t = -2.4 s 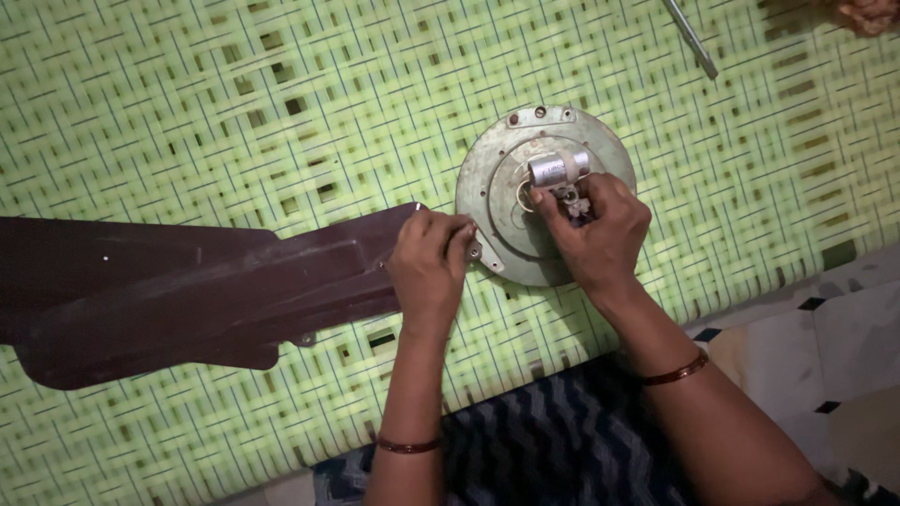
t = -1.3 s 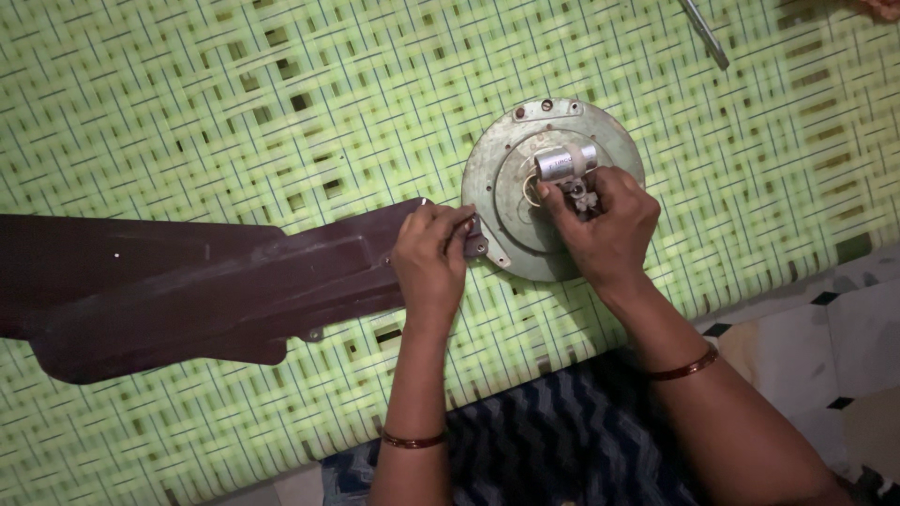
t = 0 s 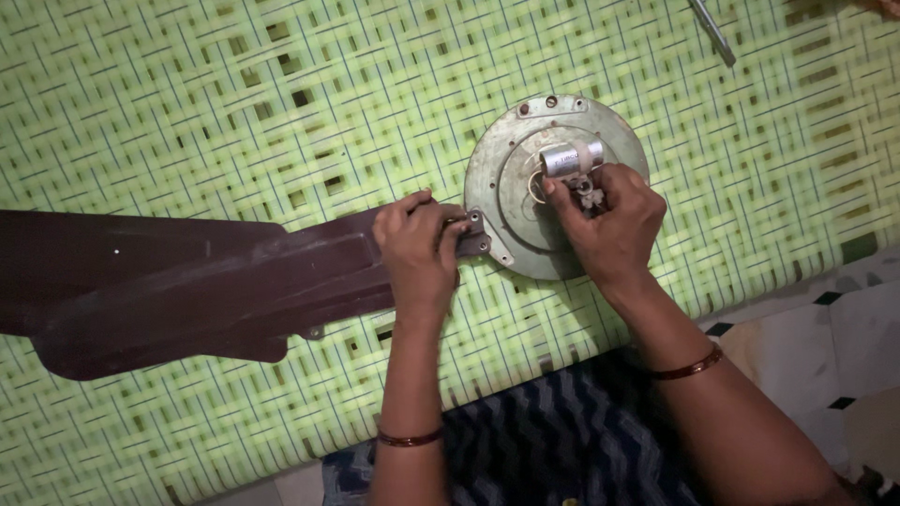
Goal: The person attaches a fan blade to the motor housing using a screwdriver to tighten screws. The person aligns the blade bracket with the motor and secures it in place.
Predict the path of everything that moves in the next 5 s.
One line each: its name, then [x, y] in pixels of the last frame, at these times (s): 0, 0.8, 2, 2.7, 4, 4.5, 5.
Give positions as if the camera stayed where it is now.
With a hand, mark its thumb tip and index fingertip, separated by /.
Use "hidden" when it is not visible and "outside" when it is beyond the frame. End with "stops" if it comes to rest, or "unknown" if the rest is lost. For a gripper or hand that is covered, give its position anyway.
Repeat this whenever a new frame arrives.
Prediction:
left hand: [463, 220]/[458, 212] [474, 275]/[485, 248] [462, 229]/[466, 212] [461, 223]/[468, 206] [470, 221]/[469, 209] [467, 220]/[467, 208] [474, 216]/[465, 209]

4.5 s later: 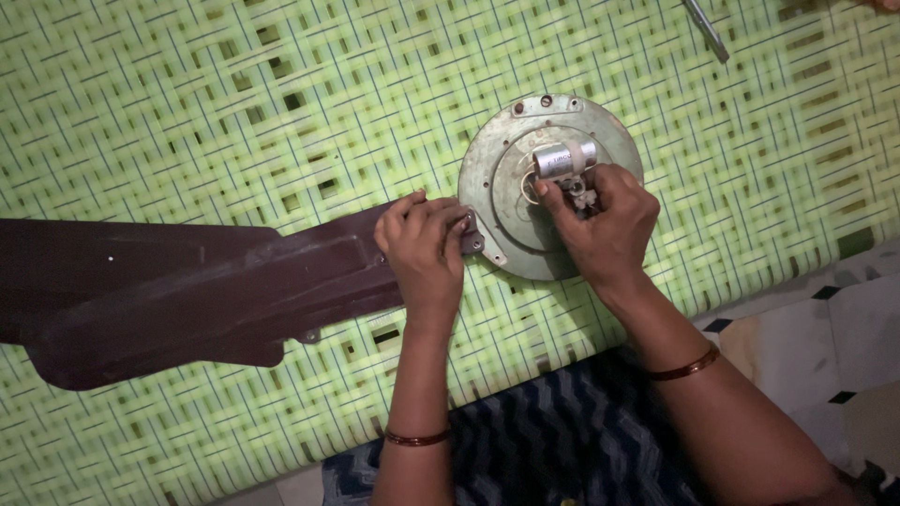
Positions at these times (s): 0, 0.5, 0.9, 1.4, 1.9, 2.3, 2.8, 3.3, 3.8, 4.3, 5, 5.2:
left hand: [462, 220]/[461, 209] [469, 217]/[459, 210] [461, 222]/[462, 212] [463, 220]/[462, 209] [457, 219]/[455, 203] [461, 231]/[498, 227] [461, 220]/[469, 219] [477, 225]/[475, 212] [473, 210]/[467, 206] [454, 213]/[449, 201] [459, 212]/[458, 206] [464, 213]/[459, 205]
right hand: [538, 186]/[580, 195] [540, 184]/[579, 197] [537, 192]/[579, 202] [550, 203]/[576, 188] [567, 239]/[591, 230] [499, 269]/[484, 244] [523, 232]/[531, 229] [523, 232]/[513, 214] [517, 229]/[509, 212] [494, 267]/[469, 232] [488, 264]/[468, 231] [487, 264]/[473, 237]

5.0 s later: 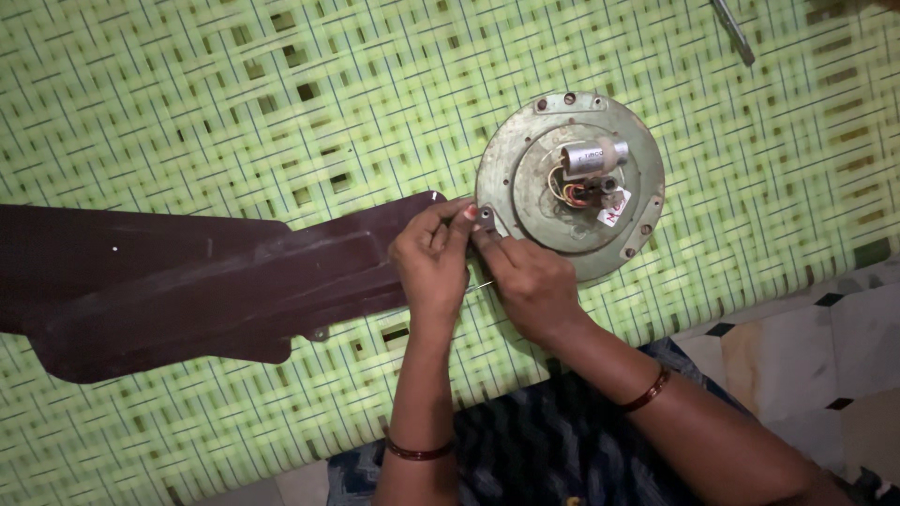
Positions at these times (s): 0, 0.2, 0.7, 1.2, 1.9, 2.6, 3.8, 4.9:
small metal hex key: [484, 285] [483, 284] [485, 280] [485, 280] [486, 281] [493, 280] [498, 215] [492, 215]
right hand: [496, 263]/[477, 228] [495, 262]/[482, 235] [495, 260]/[484, 241] [496, 262]/[482, 237] [494, 262]/[480, 237] [496, 279]/[498, 246] [514, 228]/[511, 212] [506, 227]/[505, 213]

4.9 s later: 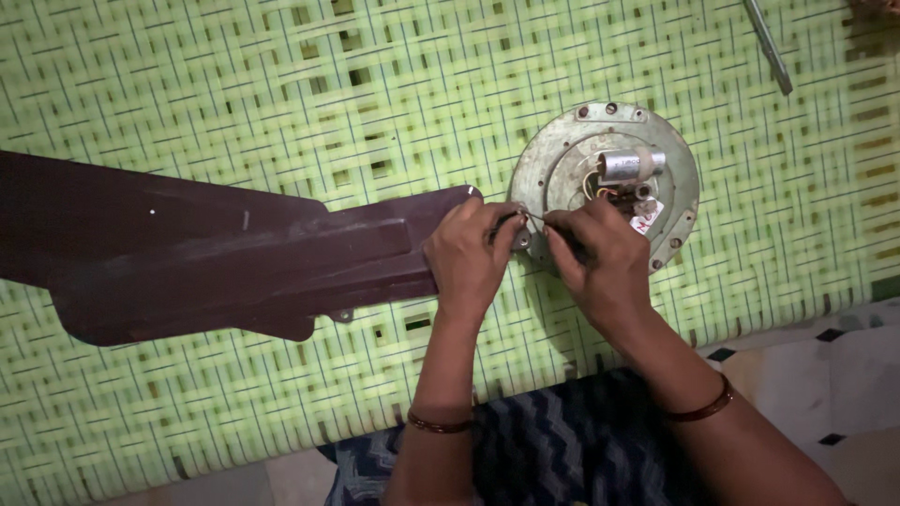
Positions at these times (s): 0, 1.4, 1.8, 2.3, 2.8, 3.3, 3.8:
small metal hex key: [536, 216] [527, 212] [525, 210] [525, 210] [522, 210] [518, 213] [515, 212]
left hand: [522, 217]/[514, 212] [512, 220]/[511, 207] [519, 215]/[511, 208] [516, 216]/[510, 208] [516, 217]/[511, 208] [495, 237]/[460, 184] [455, 233]/[412, 189]
right hand: [549, 230]/[550, 215] [543, 239]/[526, 198] [535, 241]/[531, 207] [543, 221]/[535, 203] [526, 210]/[532, 191] [549, 233]/[530, 199] [523, 224]/[519, 210]

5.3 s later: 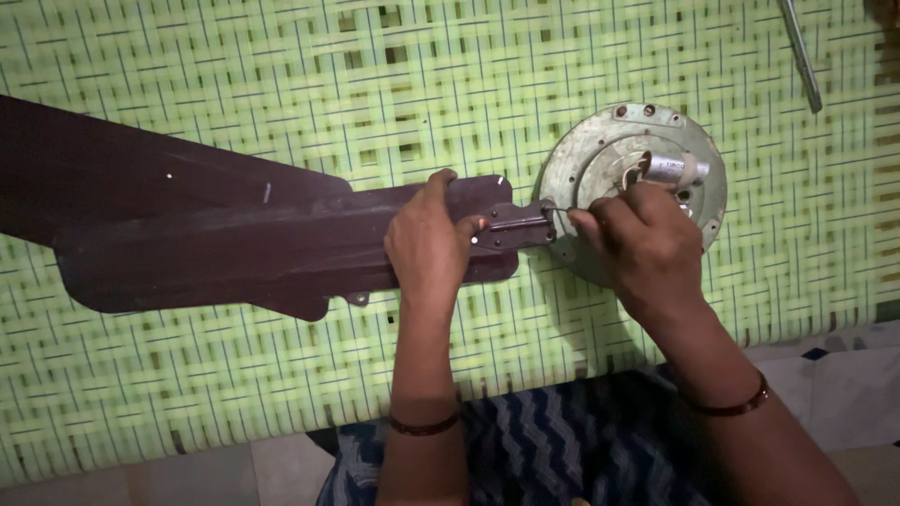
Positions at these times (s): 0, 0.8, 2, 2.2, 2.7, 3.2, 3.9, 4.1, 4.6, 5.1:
small metal hex key: [561, 209] [553, 224] [489, 166] [497, 201] [505, 186] [508, 181] [538, 192] [541, 193] [553, 202] [554, 200]
round fan motor housing with capacitor: [633, 195] [633, 195] [633, 195] [633, 195] [643, 202] [653, 199] stops
left hand: [484, 222]/[447, 175] [551, 226]/[552, 206] [489, 198]/[481, 186] [482, 204]/[483, 188] [506, 192]/[496, 180] [510, 189]/[496, 165] [538, 195]/[522, 185] [538, 196]/[525, 185] [558, 204]/[542, 186] [561, 206]/[552, 189]
right hand: [574, 217]/[597, 213] [567, 221]/[543, 245] [631, 218]/[616, 234] [796, 180]/[766, 207] [760, 151]/[718, 167] [732, 153]/[700, 160] stops

